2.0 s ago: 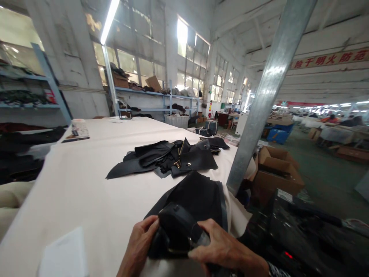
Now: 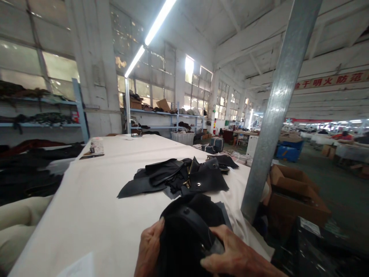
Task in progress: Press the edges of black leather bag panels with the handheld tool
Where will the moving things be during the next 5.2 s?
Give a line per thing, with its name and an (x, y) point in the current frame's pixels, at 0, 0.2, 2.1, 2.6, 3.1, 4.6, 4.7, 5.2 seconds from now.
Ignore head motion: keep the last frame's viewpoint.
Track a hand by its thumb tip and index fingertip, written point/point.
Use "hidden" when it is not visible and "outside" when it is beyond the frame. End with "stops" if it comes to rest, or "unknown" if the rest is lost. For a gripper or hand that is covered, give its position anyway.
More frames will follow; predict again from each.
black handheld tool with hose: (199, 229) (202, 202) (198, 210) (240, 201) (250, 229) (220, 258) (223, 257) (243, 248)
black leather panel with gold zipper and clasp: hidden (184, 239) (182, 234) (189, 233) (195, 232) (185, 261) (184, 260) (186, 233)
right hand: (208, 267)/(204, 244) (202, 222)/(205, 225) (204, 237)/(202, 230) (242, 221)/(248, 225) (253, 248)/(257, 251) outside outside outside

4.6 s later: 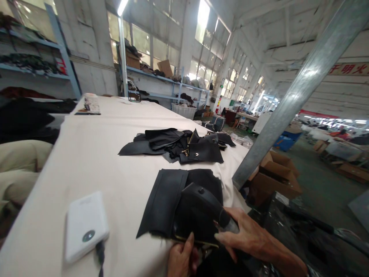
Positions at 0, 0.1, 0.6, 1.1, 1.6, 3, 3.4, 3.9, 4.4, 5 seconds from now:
black handheld tool with hose: (212, 206) (215, 206) (232, 203) (245, 203) (246, 208) (201, 198) (186, 194) (197, 180) (205, 193) (191, 199)
black leather panel with gold zipper and clasp: (180, 206) (179, 205) (184, 187) (193, 145) (178, 184) (176, 180) (173, 176) (170, 180) (175, 180) (179, 178)
left hand: (193, 231)/(196, 257) (193, 228)/(194, 256) (184, 197)/(184, 210) (183, 174)/(188, 165) (172, 217)/(183, 207) (157, 206)/(159, 206) (156, 206)/(159, 208) (173, 202)/(166, 199) (158, 198)/(158, 204) (161, 198)/(160, 196)
right hand: (217, 236)/(217, 232) (219, 235)/(221, 233) (240, 230)/(239, 232) (253, 226)/(248, 222) (253, 233)/(251, 234) (209, 222)/(205, 210) (186, 209)/(191, 207) (198, 195)/(202, 199) (206, 211)/(207, 213) (199, 225)/(198, 217)

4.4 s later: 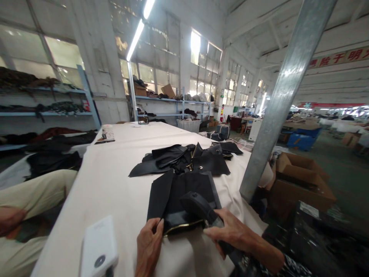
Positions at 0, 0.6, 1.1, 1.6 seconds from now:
black handheld tool with hose: (205, 211) (191, 218) (189, 217) (199, 207)
black leather panel with gold zipper and clasp: (179, 199) (182, 196) (190, 196) (183, 207)
left hand: (162, 219)/(163, 225) (164, 218)/(165, 216) (162, 221)/(167, 214) (160, 218)/(163, 220)
right hand: (206, 231)/(208, 233) (199, 247)/(199, 238) (196, 247)/(195, 231) (204, 235)/(205, 232)

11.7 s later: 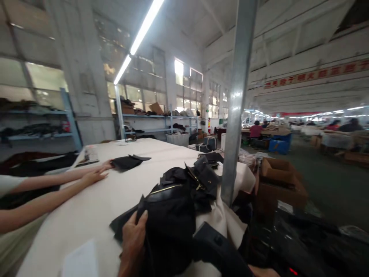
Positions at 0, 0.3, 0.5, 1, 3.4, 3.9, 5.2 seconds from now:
black handheld tool with hose: hidden (194, 251) (174, 251) (166, 216) (222, 254) (237, 255) outside
black leather panel with gold ring: (167, 235) (160, 266) (154, 274) (159, 263) (163, 229) (162, 235) (163, 270)
left hand: (147, 209)/(147, 210) (146, 244)/(144, 236) (141, 251)/(139, 238) (139, 255)/(139, 241) (174, 245)/(183, 231) (177, 247)/(184, 233) outside

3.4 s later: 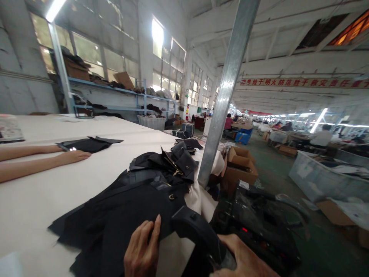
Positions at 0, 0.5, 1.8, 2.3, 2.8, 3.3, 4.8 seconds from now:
black handheld tool with hose: (202, 233) (216, 231) (196, 263) (213, 253) (226, 244) (200, 228) (199, 225)
black leather panel with gold ring: (135, 219) (134, 226) (136, 261) (136, 261) (141, 263) (132, 247) (132, 244)
left hand: (149, 233)/(161, 218) (152, 234)/(161, 220) outside (165, 230)/(161, 217) (163, 254)/(173, 236) (165, 257)/(174, 238) (165, 215)/(163, 220)
right hand: (215, 275)/(212, 237) (232, 275)/(226, 239) outside unknown

